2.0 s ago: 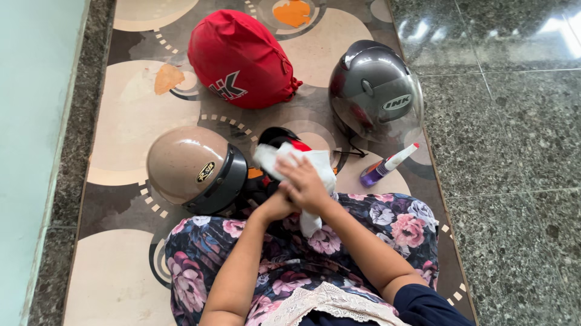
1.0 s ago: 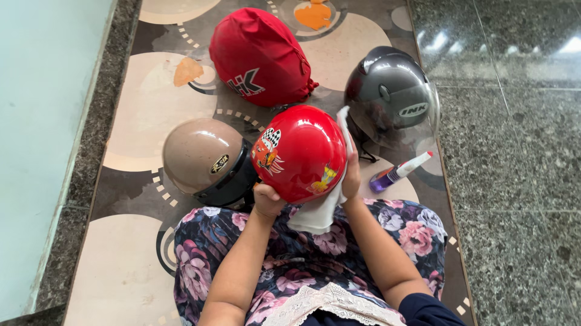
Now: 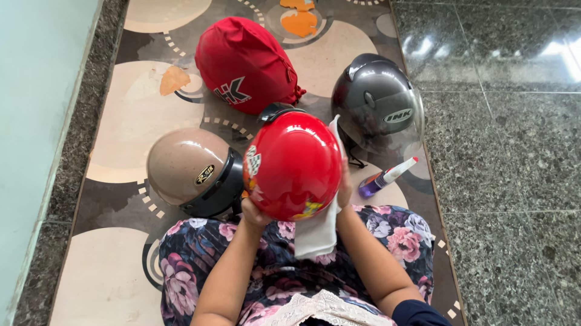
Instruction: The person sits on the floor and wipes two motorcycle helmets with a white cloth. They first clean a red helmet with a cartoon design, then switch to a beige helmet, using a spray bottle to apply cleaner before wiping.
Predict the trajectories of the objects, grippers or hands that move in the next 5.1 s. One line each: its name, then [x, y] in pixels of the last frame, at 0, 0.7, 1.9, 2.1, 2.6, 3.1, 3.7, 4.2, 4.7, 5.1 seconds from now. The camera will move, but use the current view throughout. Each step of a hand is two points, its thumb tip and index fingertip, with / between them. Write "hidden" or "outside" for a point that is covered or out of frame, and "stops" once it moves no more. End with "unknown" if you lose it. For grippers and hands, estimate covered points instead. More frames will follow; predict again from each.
red cartoon helmet: [292, 165] [315, 159] [303, 173] [293, 175] [281, 160] [282, 159] [282, 172] [252, 164] [265, 163] [281, 189]
white cloth: [320, 222] [333, 230] [347, 171] [328, 159] [291, 179] [315, 161] [337, 210] [314, 238] [361, 193] [260, 154]
left hand: [257, 199]/[273, 172] [268, 181]/[284, 167] [245, 170]/[263, 160] [261, 170]/[264, 158] [239, 167]/[248, 161] [234, 171]/[250, 156] [226, 157]/[243, 151] [179, 222]/[211, 184] [250, 188]/[256, 163] [269, 189]/[272, 167]
right hand: [336, 158]/[321, 149] [323, 161]/[309, 160] [359, 153]/[352, 136] [328, 162]/[321, 153] [268, 209]/[263, 198] [318, 174]/[316, 159] [350, 138]/[333, 133] [337, 153]/[321, 146] [399, 160]/[390, 151] [266, 143]/[254, 124]

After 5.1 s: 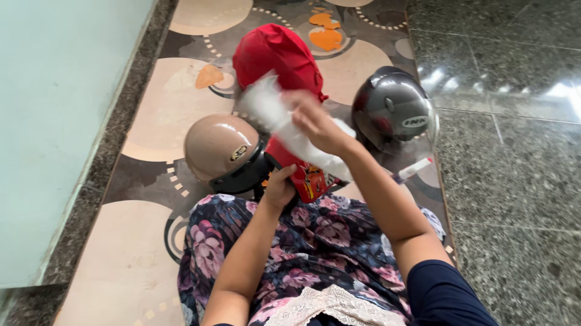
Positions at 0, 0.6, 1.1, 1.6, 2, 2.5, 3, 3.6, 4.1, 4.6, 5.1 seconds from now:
red cartoon helmet: [304, 168] [304, 151] [299, 156] [300, 150] [296, 155] [307, 152] [299, 144] [303, 144] stops
white cloth: [292, 129] [340, 153] [308, 132] [350, 166] [344, 147] [344, 133] [328, 152] [325, 158] [325, 164] [331, 138] [334, 131]
left hand: [294, 166]/[297, 148] [300, 169]/[302, 147] [290, 155]/[304, 151] [283, 149]/[303, 144] [287, 156]/[303, 149] [308, 184]/[310, 161] [306, 186]/[308, 167] [310, 188]/[313, 171] [307, 183]/[311, 165] [295, 182]/[302, 157] [289, 175]/[301, 152]
right hand: [299, 119]/[290, 103] [351, 150]/[349, 136] [311, 128]/[312, 116] [347, 137]/[349, 131] [302, 128]/[319, 124] [346, 140]/[343, 127] [327, 160]/[319, 147] [323, 167]/[314, 155] [320, 174]/[309, 160] [334, 151]/[323, 136] [340, 138]/[329, 127]

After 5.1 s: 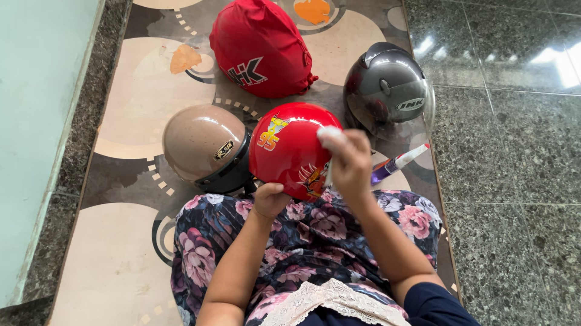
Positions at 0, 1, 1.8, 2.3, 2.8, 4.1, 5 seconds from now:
red cartoon helmet: [295, 151] [288, 146] [284, 141] [297, 143] [301, 153] [301, 156] [295, 150]
white cloth: [330, 141] [319, 176] [315, 191] [329, 194] [322, 180] [317, 198] [319, 166]
left hand: [279, 186]/[291, 159] [262, 179]/[271, 151] [258, 177]/[268, 149] [267, 168]/[284, 145] [278, 159]/[296, 147] [273, 159]/[296, 151] [282, 176]/[292, 154]
right hand: [337, 148]/[324, 137] [319, 182]/[315, 173] [315, 194]/[310, 187] [337, 178]/[340, 172] [318, 184]/[307, 174] [308, 205]/[296, 191] [321, 171]/[312, 158]

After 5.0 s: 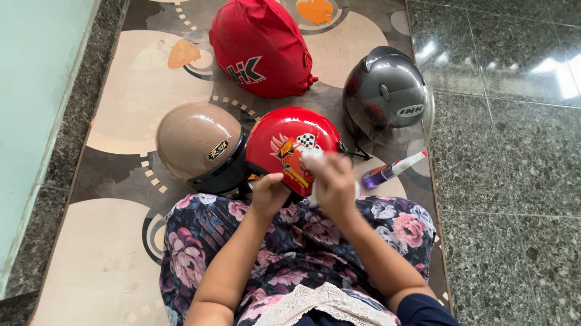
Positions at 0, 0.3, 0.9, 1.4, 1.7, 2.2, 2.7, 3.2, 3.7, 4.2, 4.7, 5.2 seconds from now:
white cloth: [316, 166] [310, 179] [308, 177] [311, 170] [302, 183] [300, 185] [321, 155] [325, 162] [326, 165] [322, 166] [312, 174] [307, 185]
left hand: [279, 175]/[290, 153] [276, 180]/[288, 159] [268, 172]/[279, 154] [267, 180]/[278, 154] [269, 178]/[282, 153] [273, 179]/[288, 157] [277, 186]/[287, 155] stops
right hand: [317, 171]/[309, 158] [303, 188]/[295, 174] [307, 184]/[298, 170] [307, 180]/[298, 166] [298, 190]/[288, 178] [295, 194]/[284, 178] [320, 163]/[313, 146] [323, 170]/[315, 155] [324, 173]/[314, 159] [320, 174]/[312, 159] [312, 182]/[303, 168] [304, 194]/[293, 178]

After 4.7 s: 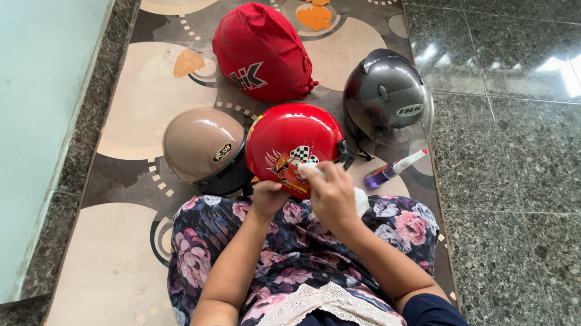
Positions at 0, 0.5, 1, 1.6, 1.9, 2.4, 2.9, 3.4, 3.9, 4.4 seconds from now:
white cloth: [313, 173] [308, 184] [313, 182] [330, 194] [331, 195] [334, 200] [333, 198] [330, 192] [319, 177] [303, 184]
left hand: [277, 186]/[290, 157] [277, 188]/[290, 160] [273, 186]/[284, 157] [283, 197]/[284, 159] [281, 198]/[282, 159] [281, 196]/[280, 158] [281, 196]/[280, 156] [279, 194]/[280, 155] [289, 193]/[296, 165] [288, 193]/[292, 165]
right hand: [314, 181]/[305, 167] [306, 193]/[295, 177] [313, 182]/[308, 164] [336, 156]/[338, 152] [335, 156]/[335, 153] [335, 160]/[335, 155] [336, 160]/[337, 156] [334, 158]/[336, 152] [319, 165]/[316, 156] [296, 194]/[286, 182]

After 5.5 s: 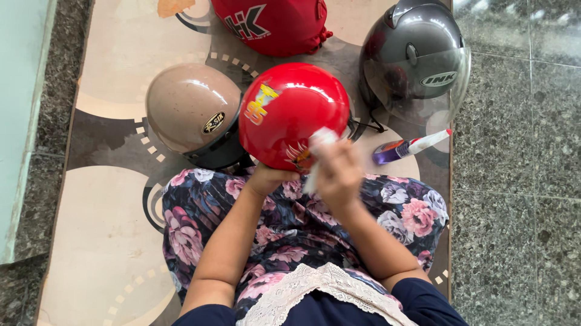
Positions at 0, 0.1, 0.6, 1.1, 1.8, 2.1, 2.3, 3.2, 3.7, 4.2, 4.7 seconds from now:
red cartoon helmet: [294, 117] [294, 116] [301, 127] [304, 133] [302, 132] [305, 134] [303, 136] [305, 141] [307, 141] [296, 135] [301, 131]
white cloth: [321, 149] [303, 165] [346, 137] [347, 143] [325, 152] [320, 153] [332, 140] [323, 154] [312, 177] [333, 173] [323, 183]
left hand: [295, 180]/[301, 147] [293, 177]/[298, 146] [306, 187]/[309, 162] [310, 189]/[312, 164] [308, 181]/[313, 165] [312, 184]/[318, 161] [311, 186]/[318, 171] [313, 188]/[320, 173] [316, 192]/[322, 177] [316, 183]/[320, 170] [315, 184]/[320, 172]
right hand: [324, 154]/[316, 143] [299, 172]/[291, 162] [345, 141]/[346, 124] [349, 131]/[349, 121] [322, 157]/[317, 145] [320, 157]/[311, 145] [328, 141]/[327, 132] [318, 159]/[310, 153] [300, 184]/[293, 173] [346, 142]/[346, 135] [345, 144]/[340, 138]

